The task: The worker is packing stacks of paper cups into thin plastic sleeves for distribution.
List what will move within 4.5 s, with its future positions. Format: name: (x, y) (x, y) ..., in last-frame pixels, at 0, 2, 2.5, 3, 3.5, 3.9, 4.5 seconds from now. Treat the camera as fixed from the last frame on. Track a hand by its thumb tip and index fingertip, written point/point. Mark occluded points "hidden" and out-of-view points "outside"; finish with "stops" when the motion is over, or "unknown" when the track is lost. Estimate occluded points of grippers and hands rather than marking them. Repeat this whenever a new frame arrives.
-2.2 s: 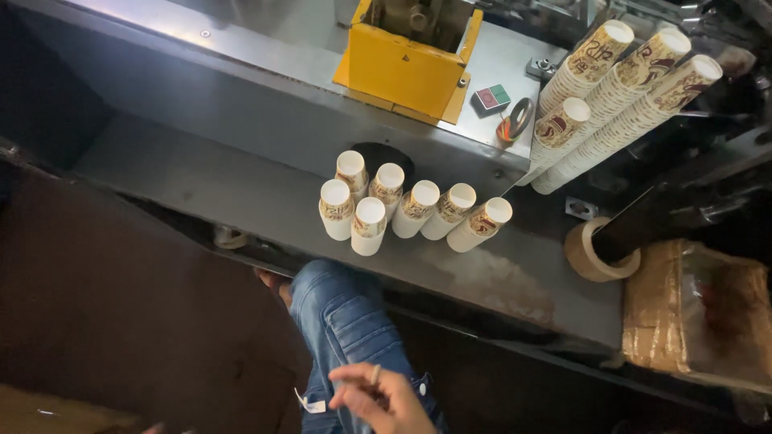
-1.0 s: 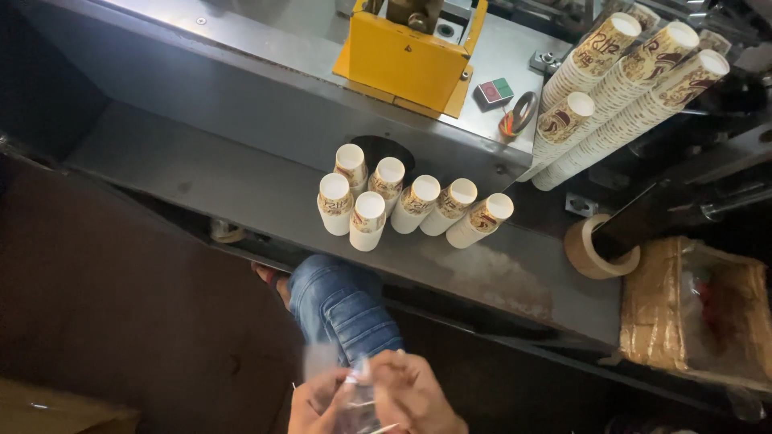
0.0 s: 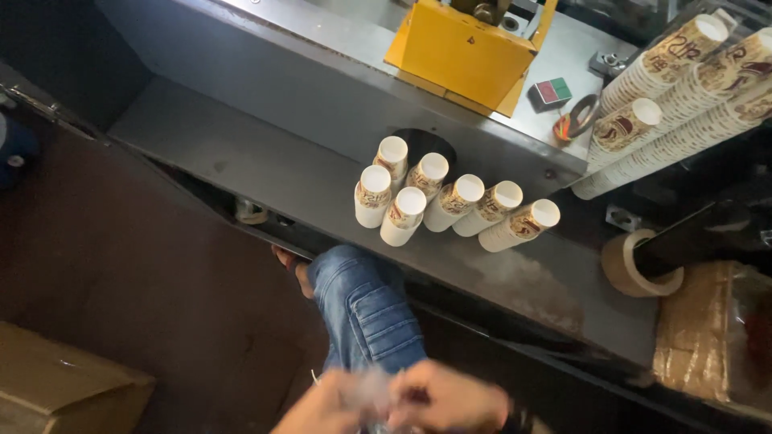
bundle of clear plastic sleeves: hidden hidden hidden (294, 376) (356, 384) (348, 378) (340, 370)
clear plastic sleeve: hidden hidden hidden hidden (383, 387) (388, 387) (354, 397)
right hand: (399, 414)/(395, 397) (372, 423)/(357, 406) unknown

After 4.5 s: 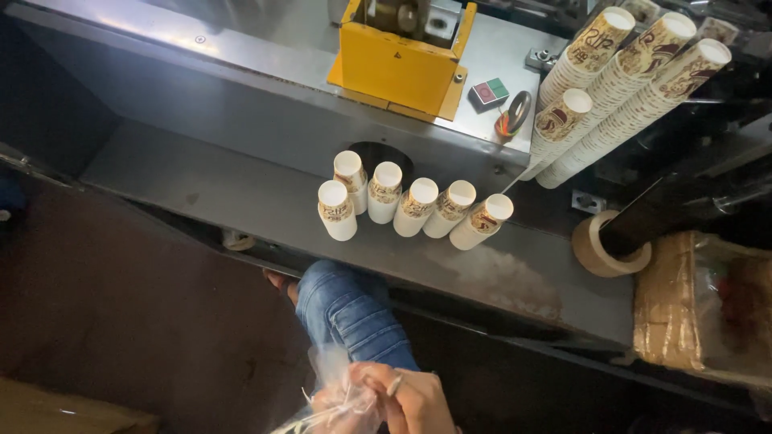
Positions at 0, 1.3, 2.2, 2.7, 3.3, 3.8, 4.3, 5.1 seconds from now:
bundle of clear plastic sleeves: (332, 380) (459, 297) hidden hidden (323, 383) (400, 299) (415, 363) (413, 370)
short paper cup stack: (480, 222) (480, 222) (389, 396) hidden hidden hidden hidden hidden
medium paper cup stack: (555, 129) (555, 129) (555, 129) (555, 129) (561, 149) (537, 223) (494, 292) (503, 228)
clear plastic sleeve: (344, 404) (474, 258) (392, 380) hidden hidden hidden hidden hidden
left hand: (362, 386)/(371, 382) (465, 243)/(468, 238) unknown
right hand: (378, 375)/(375, 378) (502, 215)/(504, 202) (395, 386)/(384, 396) (395, 373)/(390, 360) (498, 207)/(536, 172) (488, 249)/(513, 236) (490, 306)/(511, 252) (477, 250)/(509, 226)

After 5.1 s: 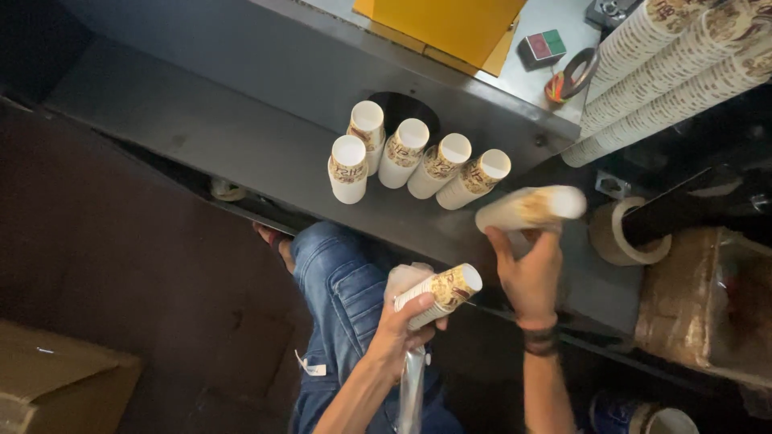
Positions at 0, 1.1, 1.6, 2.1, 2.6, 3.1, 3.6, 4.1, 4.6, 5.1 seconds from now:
bundle of clear plastic sleeves: (413, 350) (410, 351) (412, 339) (387, 326) (333, 216) (341, 227) (352, 243) (426, 341) (421, 345) (416, 345)
short paper cup stack: (349, 169) (349, 169) (349, 169) (349, 169) (346, 169) (361, 183) stops
medium paper cup stack: (528, 210) (504, 199) (504, 199) (504, 199) (483, 217) (401, 194) stops
short paper cup stack: (438, 295) (435, 295) (479, 299) (564, 216) (564, 216) (564, 216) (564, 216) outside hidden hidden
tall paper cup stack: (675, 102) (675, 102) (675, 102) (675, 102) (675, 102) (675, 102) (675, 102) (675, 102) (748, 118) (612, 171)
left hand: (429, 294)/(436, 283) (424, 292)/(438, 286) (421, 280)/(457, 286) (410, 283)/(417, 277) (359, 191)/(328, 169) (366, 209)/(345, 183) (371, 222)/(339, 192) (438, 305)/(444, 305) (429, 296)/(437, 300) (429, 293)/(437, 299)
right hand: (491, 230)/(528, 207) (572, 237)/(637, 189) (442, 310)/(451, 289) (525, 242)/(597, 231) (451, 238)/(511, 213) (391, 228)/(418, 198) (576, 220)/(668, 216) outside (634, 161)/(731, 130) (511, 212)/(549, 165)

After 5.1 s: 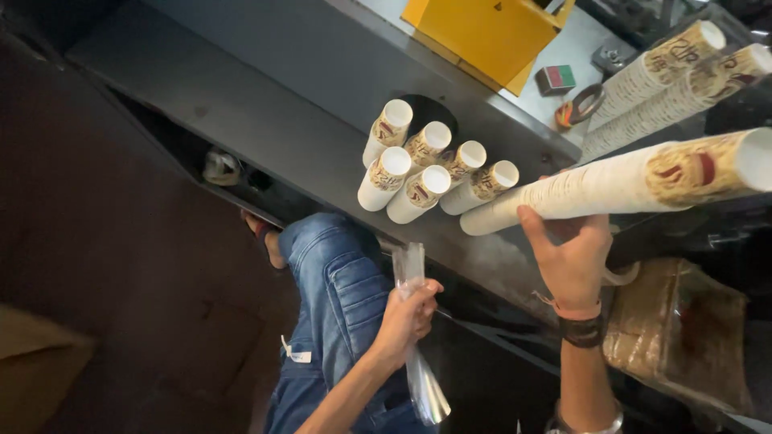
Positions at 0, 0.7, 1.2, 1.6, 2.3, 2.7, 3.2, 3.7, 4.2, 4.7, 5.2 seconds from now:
tall paper cup stack: (609, 187) (594, 176) (507, 206) stops
paper cup stack: hidden hidden (640, 229) (573, 222) (593, 217) (528, 233) stops
short paper cup stack: hidden hidden hidden hidden hidden (641, 263) (549, 260) (559, 264) (557, 295) (564, 291) (540, 274)
right hand: (522, 213)/(558, 176) (521, 208)/(562, 170) (575, 246)/(623, 209) (533, 242)/(570, 207) (555, 239)/(604, 198) (589, 274)/(640, 245) (529, 269)/(561, 246) (552, 273)/(580, 253) (528, 296)/(554, 298) (530, 291)/(571, 275) (503, 283)/(551, 270)

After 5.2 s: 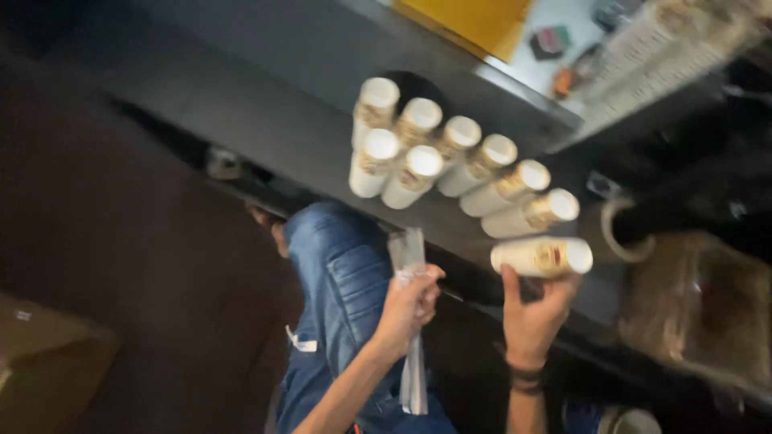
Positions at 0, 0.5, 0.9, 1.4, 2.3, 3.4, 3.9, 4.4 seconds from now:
bundle of clear plastic sleeves: (411, 319) (396, 316) (394, 315) (388, 307) hidden hidden hidden (388, 240)
paper cup stack: (530, 213) (530, 213) (511, 205) (461, 220) (527, 213) stops
short paper cup stack: (540, 257) (445, 198) (441, 178) stops
left hand: (431, 268)/(435, 271) (410, 266)/(419, 268) (409, 263)/(417, 266) (401, 261)/(402, 247) unknown
right hand: (501, 268)/(552, 251) (419, 226)/(451, 204) (485, 227)/(558, 211) (437, 246)/(472, 226) unknown

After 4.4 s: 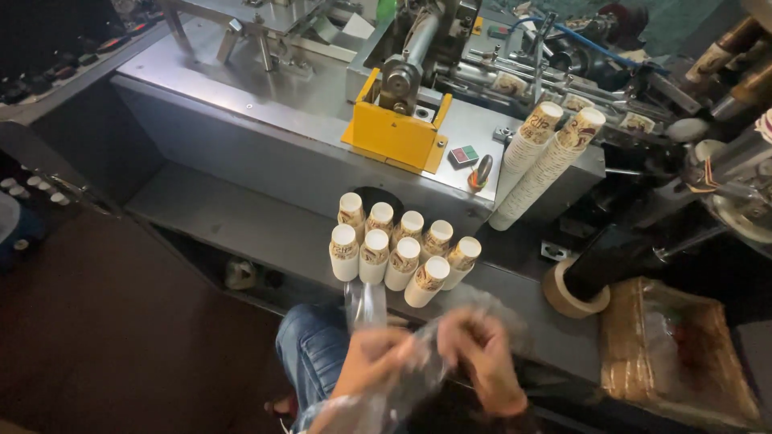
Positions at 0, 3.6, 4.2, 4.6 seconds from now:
bundle of clear plastic sleeves: (365, 319) (191, 384) (391, 415) (405, 393)
long paper cup stack: hidden (323, 421) (517, 350) (556, 302)
left hand: (409, 356)/(415, 358) (199, 390)/(216, 359) outside/(402, 393) (429, 402)/(401, 355)
right hand: (446, 336)/(442, 336) outside/(489, 430) (427, 409)/(441, 368) (425, 379)/(431, 353)

